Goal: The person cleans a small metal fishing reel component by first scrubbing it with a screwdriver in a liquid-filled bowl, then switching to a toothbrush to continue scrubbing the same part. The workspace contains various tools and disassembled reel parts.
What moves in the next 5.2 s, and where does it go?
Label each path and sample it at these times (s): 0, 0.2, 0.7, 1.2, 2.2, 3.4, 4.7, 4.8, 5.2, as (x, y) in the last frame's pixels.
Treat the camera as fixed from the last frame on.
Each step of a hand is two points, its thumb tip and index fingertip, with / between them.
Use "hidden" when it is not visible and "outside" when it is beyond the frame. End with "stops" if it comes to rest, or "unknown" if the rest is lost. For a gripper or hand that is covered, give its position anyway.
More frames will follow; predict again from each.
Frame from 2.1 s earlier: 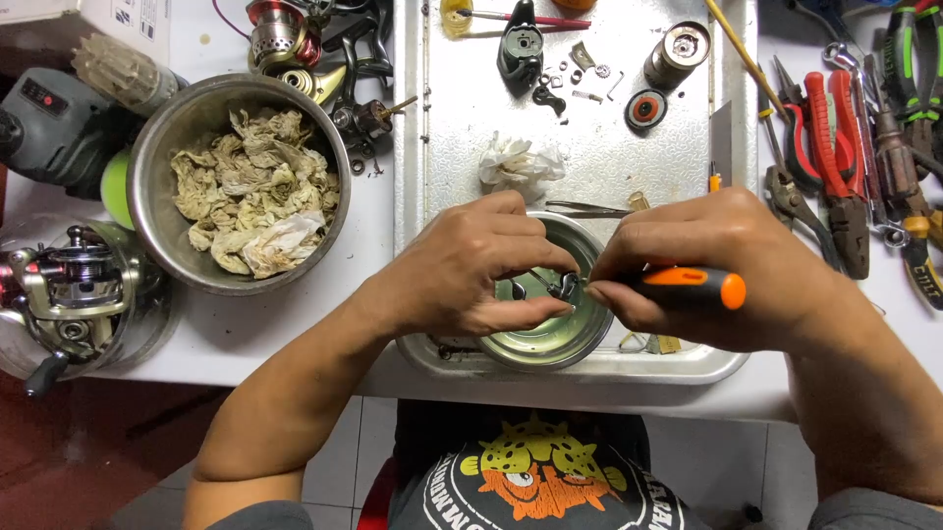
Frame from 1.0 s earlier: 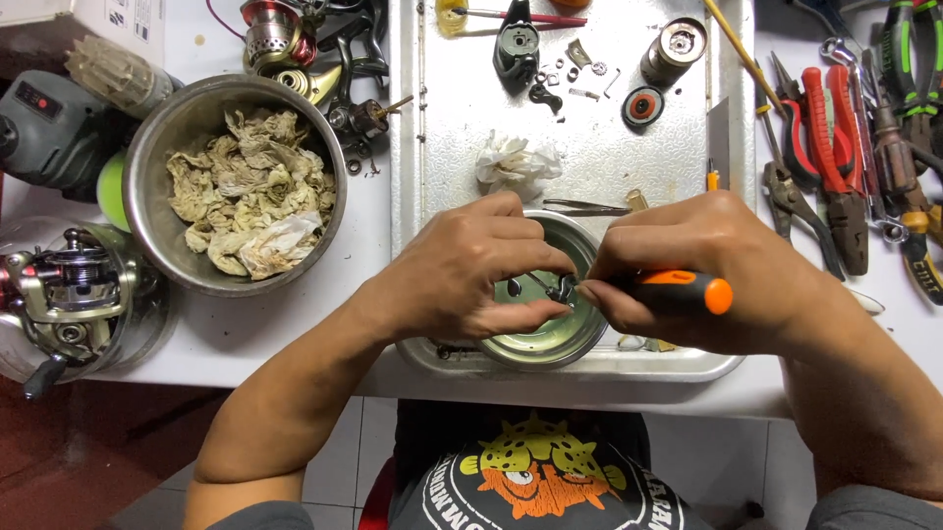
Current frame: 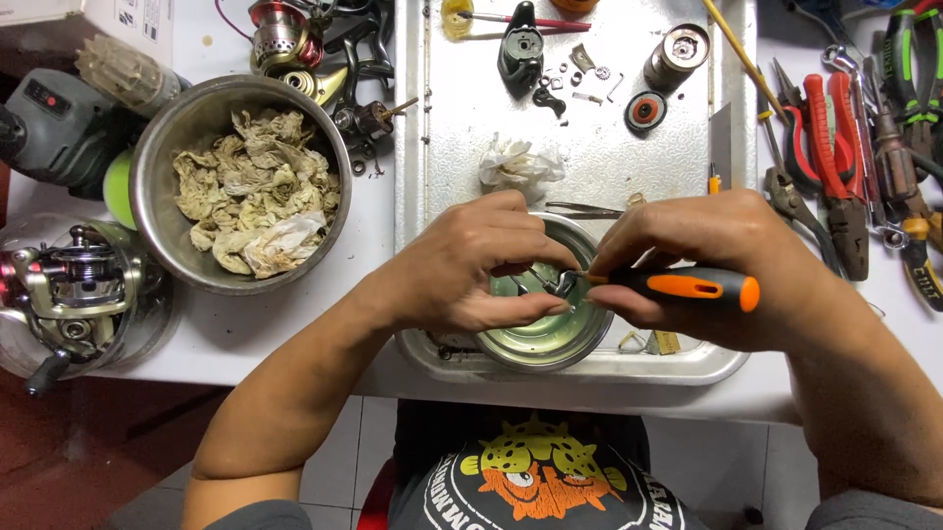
orange and black screwdriver: (670, 284) (678, 277) (680, 287) (681, 301) (688, 247) (691, 246) (672, 296) (667, 318) (685, 252)
small dark metal reel part: (561, 283) (560, 285) (562, 304) (557, 308) (569, 261) (573, 260) (570, 256) stops
left hand: (562, 309)/(575, 271) (559, 312)/(576, 276) (553, 324)/(578, 291) (555, 328)/(574, 298) (579, 281)/(577, 233) (587, 275)/(576, 226) (579, 262)/(575, 224) (578, 263)/(572, 225) (582, 259)/(567, 222)
right hand: (594, 307)/(602, 278) (605, 308)/(603, 284) (611, 330)/(604, 311) (612, 342)/(598, 321) (603, 231)/(621, 262) (611, 223)/(633, 264) (585, 276)/(612, 267) (580, 287)/(603, 258) (596, 241)/(629, 260)

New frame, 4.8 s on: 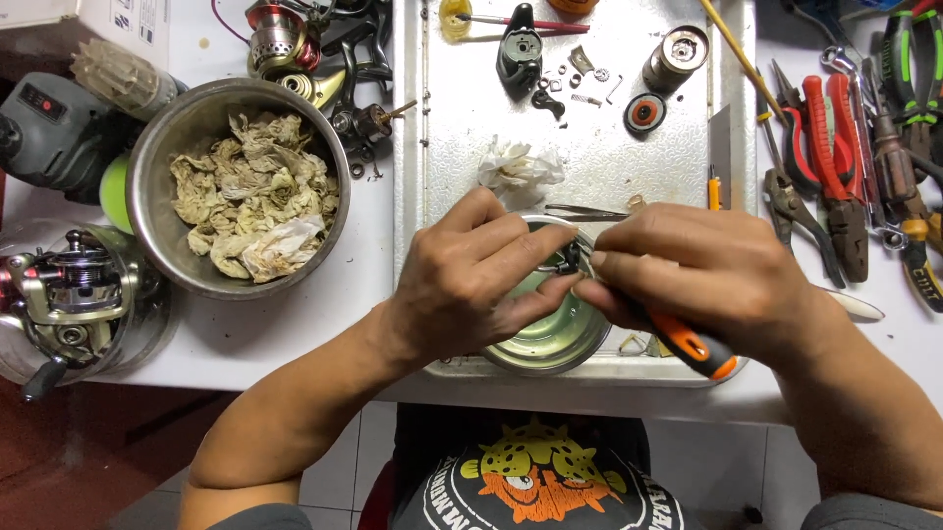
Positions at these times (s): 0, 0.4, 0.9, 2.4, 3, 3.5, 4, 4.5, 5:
orange and black screwdriver: (665, 322) (682, 255) (669, 308) (686, 242) (682, 295) (688, 265) (686, 247) (683, 253) (682, 262)
small dark metal reel part: (567, 258) (565, 255) (565, 261) (572, 265) (567, 281) (576, 273) (573, 259) stops
left hand: (575, 267)/(569, 229) (579, 262)/(564, 225) (576, 276)/(570, 236) (586, 283)/(581, 238) (571, 308)/(578, 270) (586, 294)/(583, 255) (587, 273)/(572, 234) stops
right hand: (577, 291)/(600, 262) (593, 244)/(626, 263) (577, 291)/(600, 266) (595, 241)/(625, 273) (601, 313)/(607, 294) (598, 269)/(634, 283) (600, 221)/(630, 266) (590, 232)/(620, 262) (593, 248)/(622, 268)

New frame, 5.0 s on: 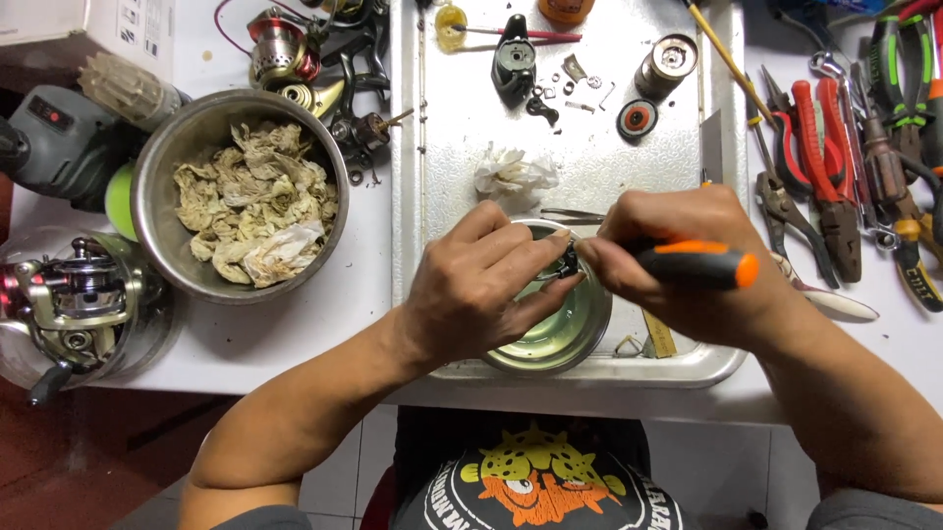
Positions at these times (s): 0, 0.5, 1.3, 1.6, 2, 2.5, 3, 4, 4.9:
orange and black screwdriver: (675, 262) (672, 265) (680, 281) (681, 249) (670, 293) (679, 290) (686, 295) (676, 290) (683, 240)
small dark metal reel part: (566, 261) (566, 262) (572, 274) (565, 268) (562, 276) (562, 295) (570, 308) (566, 309) (558, 272)
left hand: (580, 274)/(564, 238) (575, 282)/(571, 241) (577, 298)/(577, 257) (580, 284)/(570, 245) (566, 298)/(571, 265) (568, 316)/(569, 290) (575, 330)/(581, 300) (576, 332)/(581, 300) (569, 299)/(568, 260)
right hand: (588, 249)/(617, 269) (585, 273)/(602, 260) (592, 296)/(605, 287) (590, 251)/(613, 273) (581, 309)/(589, 283) (601, 335)/(585, 319) (621, 337)/(600, 331) (608, 330)/(589, 317) (639, 265)/(628, 227)

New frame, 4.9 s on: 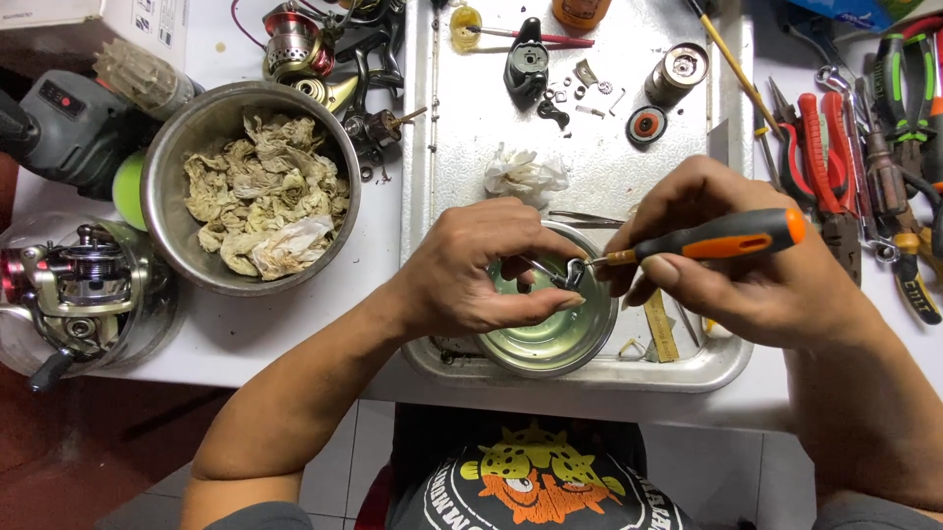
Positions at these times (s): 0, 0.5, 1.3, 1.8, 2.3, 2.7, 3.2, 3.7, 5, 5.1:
orange and black screwdriver: (695, 244) (693, 260) (685, 286) (686, 265) (689, 259) (691, 251) (687, 251) (765, 221) (704, 264) (704, 261)
left hand: (579, 301)/(579, 262) (574, 300)/(581, 269) (579, 299)/(584, 268) (584, 287)/(578, 249) (589, 283)/(577, 249) (590, 281)/(576, 250) (587, 277)/(574, 247) (569, 291)/(572, 250) (574, 306)/(590, 263) (573, 306)/(588, 260)
right hand: (651, 268)/(641, 231) (647, 290)/(639, 254) (624, 299)/(627, 276) (627, 272)/(629, 260) (625, 257)/(647, 269) (628, 250)/(647, 265) (624, 247)/(648, 264) (719, 221)/(714, 218) (645, 266)/(644, 252) (648, 264)/(647, 249)

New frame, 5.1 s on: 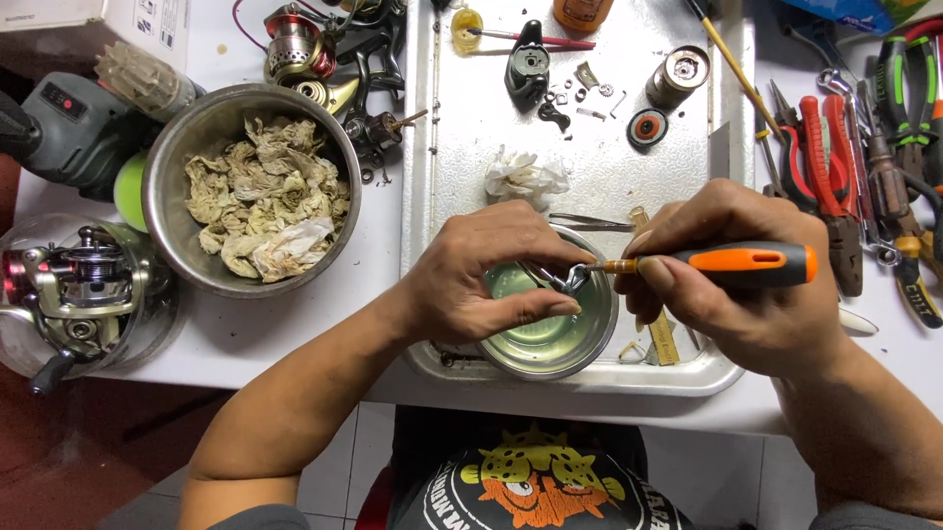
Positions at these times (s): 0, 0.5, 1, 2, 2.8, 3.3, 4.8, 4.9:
orange and black screwdriver: (704, 265) (702, 272) (702, 274) (695, 297) (696, 286) (689, 263) (695, 266) (699, 257)
small dark metal reel part: (570, 278) (571, 282) (573, 305) (567, 281) (567, 276) (575, 316) (570, 275) (573, 291)
left hand: (574, 309)/(588, 264) (572, 314)/(590, 265) (572, 332)/(595, 286) (574, 316)/(583, 259) (572, 309)/(581, 255) (570, 340)/(596, 305) (577, 306)/(589, 251) (575, 322)/(591, 269)
right hand: (649, 268)/(647, 253) (639, 278)/(642, 262) (647, 289)/(651, 286) (627, 298)/(627, 278) (625, 283)/(629, 267) (635, 290)/(651, 293) (632, 269)/(636, 263) (642, 274)/(643, 275)

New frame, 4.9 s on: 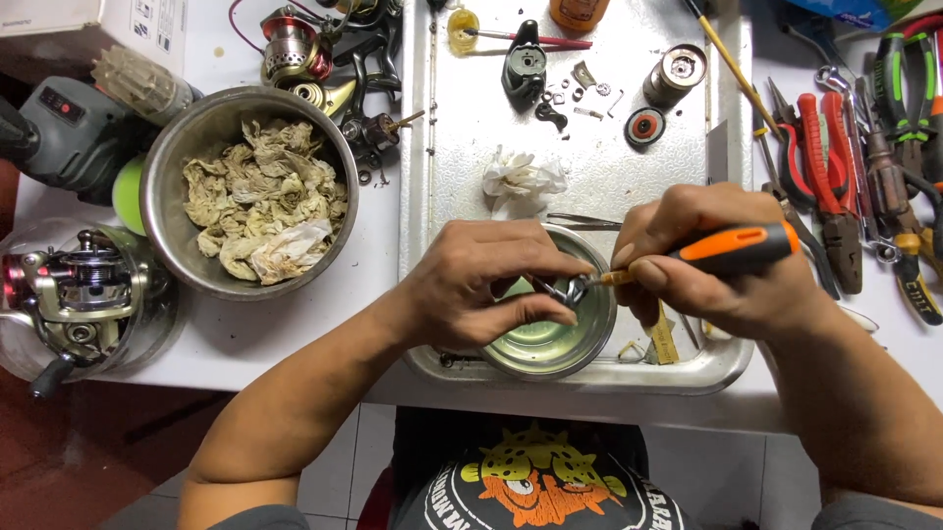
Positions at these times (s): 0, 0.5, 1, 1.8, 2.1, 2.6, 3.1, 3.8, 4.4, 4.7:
orange and black screwdriver: (695, 258) (691, 277) (654, 315) (661, 298) (682, 280) (691, 280) (697, 288) (649, 336) (693, 274) (700, 282)
small dark metal reel part: (570, 291) (570, 318) (566, 256) (560, 251) (560, 259) (573, 317) (575, 301) (571, 267) (568, 296) (572, 308)
left hand: (572, 323)/(587, 270) (566, 343)/(592, 308) (575, 282)/(568, 234) (573, 276)/(564, 228) (577, 286)/(565, 236) (580, 350)/(592, 312) (580, 333)/(589, 287) (577, 282)/(571, 246) (574, 328)/(585, 275) (576, 338)/(592, 296)
right hand: (638, 275)/(640, 276) (627, 310)/(641, 298) (600, 280)/(615, 270) (607, 273)/(620, 263) (620, 266)/(630, 253) (629, 316)/(642, 304) (620, 300)/(617, 292) (586, 284)/(595, 270) (620, 294)/(618, 290) (624, 314)/(615, 307)

